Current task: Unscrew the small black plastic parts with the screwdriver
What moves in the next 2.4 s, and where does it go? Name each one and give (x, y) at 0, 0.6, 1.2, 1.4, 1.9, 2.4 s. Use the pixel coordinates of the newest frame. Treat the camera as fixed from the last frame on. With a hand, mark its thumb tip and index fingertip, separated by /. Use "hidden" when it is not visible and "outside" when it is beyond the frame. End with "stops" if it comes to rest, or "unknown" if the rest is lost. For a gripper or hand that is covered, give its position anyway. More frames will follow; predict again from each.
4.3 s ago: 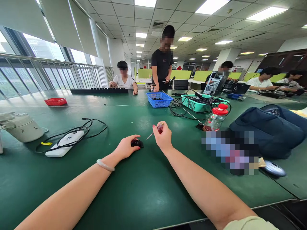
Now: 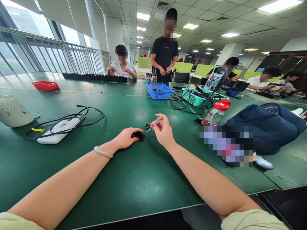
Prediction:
small screwdriver: (153, 125) (149, 125) (149, 127) (147, 127) (160, 119) (161, 123)
left hand: (138, 139)/(143, 132) (138, 140)/(143, 130) (139, 140)/(144, 131) (140, 139)/(144, 132) (133, 129)/(138, 125) (140, 132)/(141, 131)
right hand: (152, 125)/(155, 117) (149, 124)/(150, 118) (152, 126)/(150, 120) (148, 127)/(145, 122) (163, 118)/(165, 117) (163, 120)/(165, 117)

